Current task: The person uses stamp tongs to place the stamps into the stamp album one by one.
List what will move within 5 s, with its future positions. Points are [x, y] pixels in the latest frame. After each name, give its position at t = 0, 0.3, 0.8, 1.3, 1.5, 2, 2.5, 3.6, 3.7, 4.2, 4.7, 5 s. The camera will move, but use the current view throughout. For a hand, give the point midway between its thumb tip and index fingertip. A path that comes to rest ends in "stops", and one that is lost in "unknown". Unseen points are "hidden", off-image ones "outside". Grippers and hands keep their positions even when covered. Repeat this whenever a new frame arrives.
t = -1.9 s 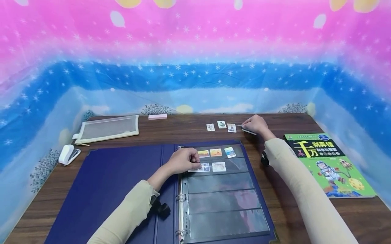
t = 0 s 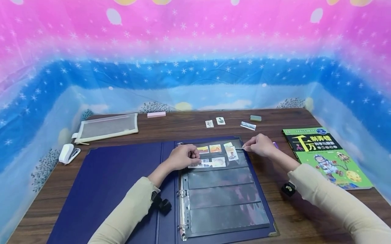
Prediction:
metal stamp tongs: [241, 148] [242, 153] [243, 153] [242, 152] [242, 152] [242, 152] [246, 139] [260, 127] [260, 127] [258, 129] [257, 123] [252, 125]
orange and blue portrait stamp: [232, 153] [232, 158] [233, 160] stops
wide blue-grey landscape stamp: [248, 125] [248, 125] [248, 125] [248, 125] [248, 125] [248, 125] [248, 125] [248, 125] [248, 125] [246, 127] [244, 123] [237, 126]
left hand: [196, 159] [196, 159] [196, 158] [196, 159] [196, 158] [197, 158] [197, 158] [197, 159] [197, 160] [197, 160] [197, 164] [200, 174]
right hand: [238, 146] [239, 150] [239, 150] [239, 149] [238, 149] [238, 148] [243, 136] [255, 127] [254, 127] [254, 126] [253, 123] [247, 125]

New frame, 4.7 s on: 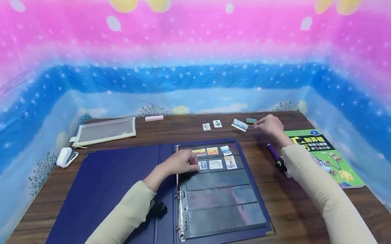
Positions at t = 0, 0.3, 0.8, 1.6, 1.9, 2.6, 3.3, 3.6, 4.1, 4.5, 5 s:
metal stamp tongs: [252, 125] [247, 127] [238, 130] [229, 133] [228, 135] [224, 154] [217, 167] [215, 169] [215, 169] stops
wide blue-grey landscape stamp: [239, 125] [233, 127] [223, 131] [215, 136] [213, 137] [213, 162] [205, 175] [202, 177] [202, 177] [202, 175] [199, 178]
left hand: [195, 166] [197, 175] [196, 177] [198, 176] [198, 175] [198, 171] stops
right hand: [249, 125] [243, 127] [234, 131] [226, 133] [225, 134] [219, 153] [213, 164] [212, 167] stops

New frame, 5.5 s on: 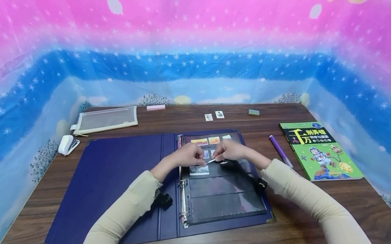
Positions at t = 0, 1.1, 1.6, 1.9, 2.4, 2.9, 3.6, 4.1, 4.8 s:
metal stamp tongs: [212, 161] [230, 114] [219, 115] [217, 115] [220, 112] [226, 138] [226, 154] [227, 158] [228, 161]
small white stamp with pale figure: [208, 117] [208, 117] [208, 117] [208, 117] [209, 116] [215, 143] [217, 161] [218, 165] [219, 169]
right hand: [210, 157] [226, 114] [215, 114] [212, 115] [215, 113] [223, 135] [223, 152] [223, 155] [224, 158]

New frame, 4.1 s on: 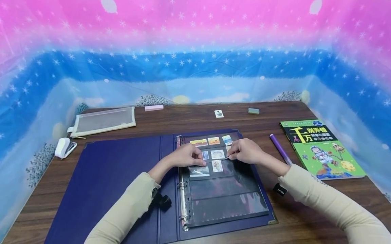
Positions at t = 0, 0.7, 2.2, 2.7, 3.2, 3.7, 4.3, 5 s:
metal stamp tongs: [226, 159] [227, 162] [228, 113] [227, 112] [230, 111] [234, 141] [241, 155] [243, 158]
white stamp with dark green figure: [219, 114] [219, 114] [219, 114] [218, 114] [220, 115] [224, 145] [231, 160] [234, 164]
right hand: [223, 155] [224, 158] [224, 113] [223, 112] [226, 112] [230, 140] [237, 153] [239, 155]

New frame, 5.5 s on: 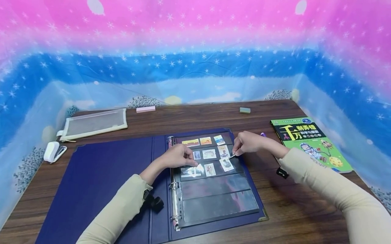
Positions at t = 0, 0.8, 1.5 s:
metal stamp tongs: [233, 156] [234, 158] [235, 145]
right hand: [229, 153] [230, 155] [232, 142]

